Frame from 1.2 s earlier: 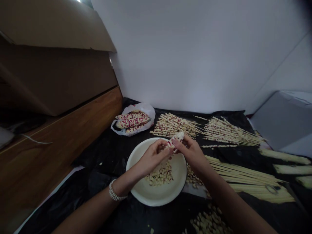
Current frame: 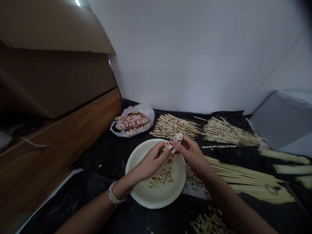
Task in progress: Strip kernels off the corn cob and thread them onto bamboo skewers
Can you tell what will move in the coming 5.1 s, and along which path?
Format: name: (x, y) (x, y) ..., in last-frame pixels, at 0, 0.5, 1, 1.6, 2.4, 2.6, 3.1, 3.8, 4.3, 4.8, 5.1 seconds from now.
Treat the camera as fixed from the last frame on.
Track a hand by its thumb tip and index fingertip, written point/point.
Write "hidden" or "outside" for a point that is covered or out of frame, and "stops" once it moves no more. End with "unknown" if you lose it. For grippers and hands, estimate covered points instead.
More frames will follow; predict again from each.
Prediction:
left hand: (172, 149)/(173, 151) (166, 147)/(171, 151) (172, 153)/(172, 151) (168, 145)/(171, 149) (161, 152)/(167, 152) (164, 149)/(168, 150) (164, 148)/(167, 150) (167, 148)/(166, 150) (166, 150)/(167, 150) (165, 145)/(166, 150) (163, 148)/(165, 151)
right hand: (172, 143)/(175, 145) (171, 143)/(173, 144) (171, 143)/(174, 144) (172, 143)/(174, 143) (168, 146)/(171, 146) (171, 145)/(172, 144) (171, 145)/(171, 143) (170, 146)/(169, 139) stops

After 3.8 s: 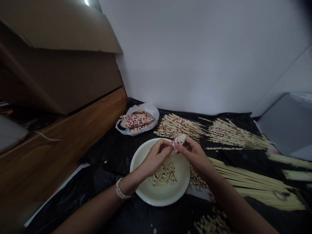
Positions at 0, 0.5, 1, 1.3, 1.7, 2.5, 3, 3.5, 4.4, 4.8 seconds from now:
right hand: (176, 145)/(174, 139) (175, 146)/(173, 140) (175, 145)/(174, 139) (175, 146)/(173, 140) (176, 145)/(175, 142) (176, 143)/(175, 144) (176, 144)/(175, 144) (174, 146)/(174, 143) (178, 144)/(177, 144) (177, 143)/(178, 144)

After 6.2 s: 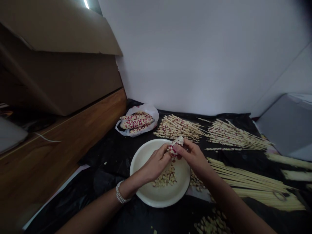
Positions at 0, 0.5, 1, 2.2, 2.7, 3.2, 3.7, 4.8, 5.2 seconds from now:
left hand: (171, 152)/(178, 151) (175, 151)/(178, 153) (173, 148)/(177, 154) (168, 154)/(174, 155) (173, 149)/(176, 153) (165, 152)/(170, 156) (174, 147)/(174, 151) stops
right hand: (174, 146)/(176, 149) (176, 144)/(177, 148) (178, 142)/(178, 148) (174, 145)/(176, 150) (174, 146)/(176, 149) (172, 148)/(174, 151) (176, 146)/(174, 143) (175, 148)/(172, 143) (176, 146)/(173, 140)

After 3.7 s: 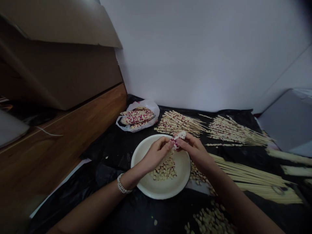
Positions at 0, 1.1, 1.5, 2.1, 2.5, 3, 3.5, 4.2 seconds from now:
left hand: (174, 141)/(174, 145) (170, 146)/(173, 146) (172, 145)/(173, 144) (170, 146)/(172, 146) (168, 149)/(171, 146) (167, 149)/(171, 147) (171, 145)/(174, 145) (170, 149)/(177, 152)
right hand: (177, 140)/(174, 138) (176, 143)/(173, 137) (177, 140)/(173, 135) (176, 140)/(174, 135) (175, 142)/(173, 137) (174, 142)/(173, 137) (180, 138)/(178, 131) (176, 140)/(174, 135)

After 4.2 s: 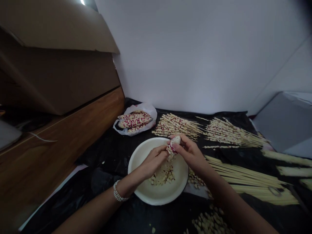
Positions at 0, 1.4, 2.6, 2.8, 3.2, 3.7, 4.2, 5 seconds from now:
partly stripped red-and-white corn cob: (170, 152) (171, 149) (170, 152) (171, 149) (170, 149) (172, 147) (171, 149) (181, 146)
left hand: (168, 153)/(175, 156) (172, 149)/(173, 149) (161, 150)/(165, 154) (166, 148)/(168, 149) (167, 150)/(166, 151) (170, 154)/(169, 153) (170, 154)/(171, 155) (166, 146)/(171, 144)
right hand: (173, 144)/(172, 139) (176, 141)/(175, 137) (173, 144)/(171, 143) (174, 142)/(173, 140) (171, 146)/(171, 143) (174, 141)/(178, 144) (172, 144)/(177, 146) (189, 133)/(186, 129)

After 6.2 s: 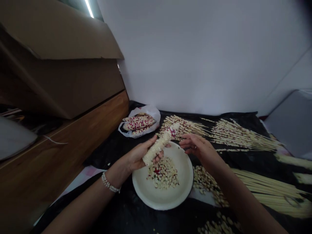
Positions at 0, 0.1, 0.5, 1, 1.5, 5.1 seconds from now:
partly stripped red-and-white corn cob: (160, 144) (149, 136) (138, 136) (137, 155) stops
left hand: (157, 136)/(167, 146) (147, 131)/(155, 138) (138, 134)/(138, 140) (163, 158)/(166, 144) (157, 146)/(172, 145) (90, 163)/(91, 163)
right hand: (189, 136)/(183, 137) (190, 136)/(183, 138) (191, 136)/(185, 138) (188, 140)/(185, 132) (142, 176)/(140, 146) unknown

